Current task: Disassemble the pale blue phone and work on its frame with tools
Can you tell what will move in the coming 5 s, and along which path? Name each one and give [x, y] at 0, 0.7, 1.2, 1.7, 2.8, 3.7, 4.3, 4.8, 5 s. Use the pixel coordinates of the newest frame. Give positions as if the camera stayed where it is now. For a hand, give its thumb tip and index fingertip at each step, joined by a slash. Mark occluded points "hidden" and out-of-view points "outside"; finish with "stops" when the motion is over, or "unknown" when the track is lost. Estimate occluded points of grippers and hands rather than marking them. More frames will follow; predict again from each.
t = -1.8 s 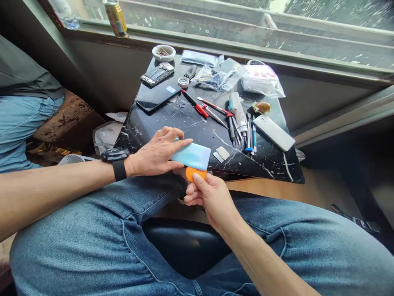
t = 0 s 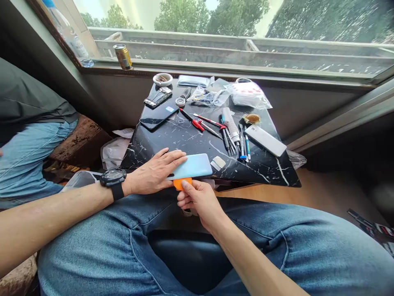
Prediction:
pale blue phone back cover: [189, 167] [178, 175] [173, 183] [174, 186] [172, 210] [183, 229] [194, 269] outside outside
orange plastic pry card: [183, 183] [190, 193] [183, 202] [185, 206] [187, 226] hidden hidden [205, 268] [201, 268]
left hand: [175, 182]/[189, 159] [159, 174]/[182, 163] [160, 177]/[180, 173] [169, 173]/[175, 166] [178, 184]/[165, 174] [183, 193]/[177, 190] unknown
right hand: [180, 178]/[177, 188] [196, 187]/[195, 194] [183, 193]/[183, 201] [186, 195]/[187, 204] [191, 210]/[191, 220] [191, 202]/[193, 221] [198, 198]/[200, 218] [209, 259]/[219, 293] [203, 255]/[213, 287]

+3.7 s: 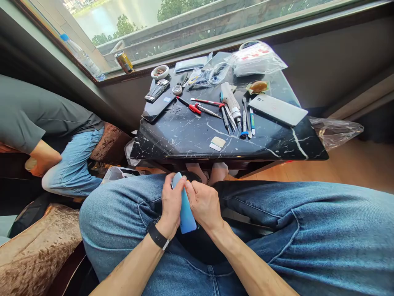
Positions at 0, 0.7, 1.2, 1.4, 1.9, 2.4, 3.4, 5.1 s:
pale blue phone back cover: [185, 207] [191, 239] [199, 276] [195, 278] [197, 279] [198, 285] [184, 286] hidden
orange plastic pry card: hidden hidden [200, 237] [197, 238] [199, 240] [201, 242] [215, 270] [203, 289]
right hand: [188, 183]/[192, 200] [195, 179]/[199, 197] [203, 231]/[212, 260] [199, 227]/[208, 254] [195, 222]/[208, 247] [193, 220]/[212, 242] [208, 241]/[227, 274] [186, 239]/[174, 251]

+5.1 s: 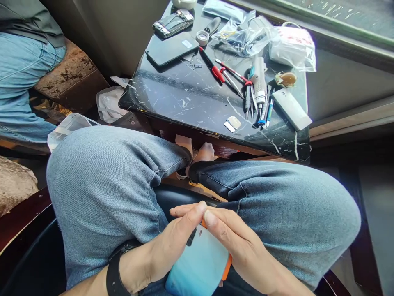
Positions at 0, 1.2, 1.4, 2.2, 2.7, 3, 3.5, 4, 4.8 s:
pale blue phone back cover: hidden [201, 264] [202, 262] [198, 248] [203, 243] [219, 250] [221, 252] [227, 252] [233, 260]
phone frame with battery: hidden hidden hidden hidden [182, 250] [195, 256] [199, 260] [205, 259] [205, 258]
orange plastic pry card: [224, 261] [217, 218] [217, 214] [217, 200] [217, 194] [216, 194] [220, 195] [220, 195] [228, 204]
right hand: [204, 213]/[180, 222] [220, 217]/[214, 225] [211, 208]/[206, 215] [223, 195]/[220, 206] [219, 195]/[214, 205] [220, 195]/[216, 208] [226, 197]/[217, 207] [222, 200]/[214, 202] [230, 212]/[221, 210]

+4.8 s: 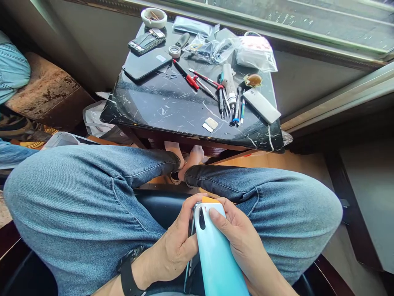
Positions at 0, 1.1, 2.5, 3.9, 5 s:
pale blue phone back cover: [217, 252] [217, 252] [217, 252] [227, 261] [237, 265]
phone frame with battery: [191, 255] [195, 222] hidden hidden hidden
orange plastic pry card: [210, 201] [212, 199] [215, 197] [225, 207] [234, 210]
left hand: [207, 226]/[207, 197] [203, 219]/[207, 196] [206, 214]/[210, 193] [215, 231]/[220, 202] [224, 225]/[233, 208]
right hand: [211, 207]/[206, 207] [209, 210]/[205, 204] [212, 206]/[206, 205] [220, 221]/[216, 213] [227, 224]/[223, 215]

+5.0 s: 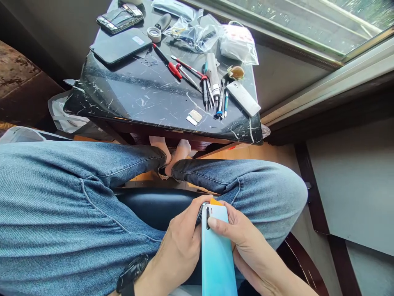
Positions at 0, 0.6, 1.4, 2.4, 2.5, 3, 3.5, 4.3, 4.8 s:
pale blue phone back cover: [218, 254] [248, 262] hidden [210, 186] [209, 182] [204, 177] [201, 180] [184, 184] [176, 181]
phone frame with battery: hidden [215, 229] [230, 244] [133, 128] [133, 117] [131, 107] [129, 102] [124, 102] [124, 102]
orange plastic pry card: [216, 202] [229, 215] hidden [210, 139] [208, 137] [204, 140] [204, 137] [186, 142] [183, 137]
left hand: [207, 218]/[216, 200] [205, 235]/[225, 208] [216, 246]/[245, 229] [129, 98]/[130, 99] [125, 79]/[125, 82] [121, 73]/[117, 75] [126, 70]/[121, 74] [177, 151]/[171, 157] [175, 153]/[171, 153]
right hand: [209, 216]/[206, 208] [232, 236]/[224, 226] unknown

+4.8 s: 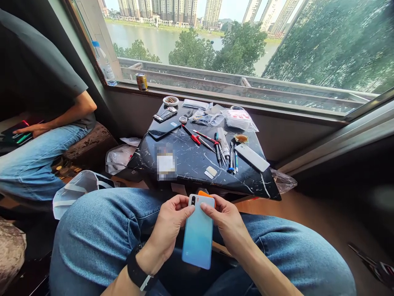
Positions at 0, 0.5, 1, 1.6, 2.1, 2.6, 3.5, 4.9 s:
pale blue phone back cover: [199, 231] [200, 232] [200, 227] [194, 220] [192, 210] [186, 207] [171, 264] [188, 238]
orange plastic pry card: [205, 194] [204, 194] [204, 189] [192, 181] [191, 178] [192, 154] stops
left hand: [199, 205]/[194, 203] [199, 207]/[195, 203] [196, 202]/[194, 199] [187, 195]/[186, 192] [182, 192]/[179, 187] [176, 191]/[175, 184] [194, 224]/[202, 229] [186, 197]/[184, 204]
right hand: [200, 202]/[198, 200] [200, 201]/[199, 201] [202, 196]/[199, 198] [198, 179]/[190, 189] [195, 170]/[190, 182] [194, 144]/[196, 145] [192, 222]/[184, 214] [188, 213]/[187, 215]

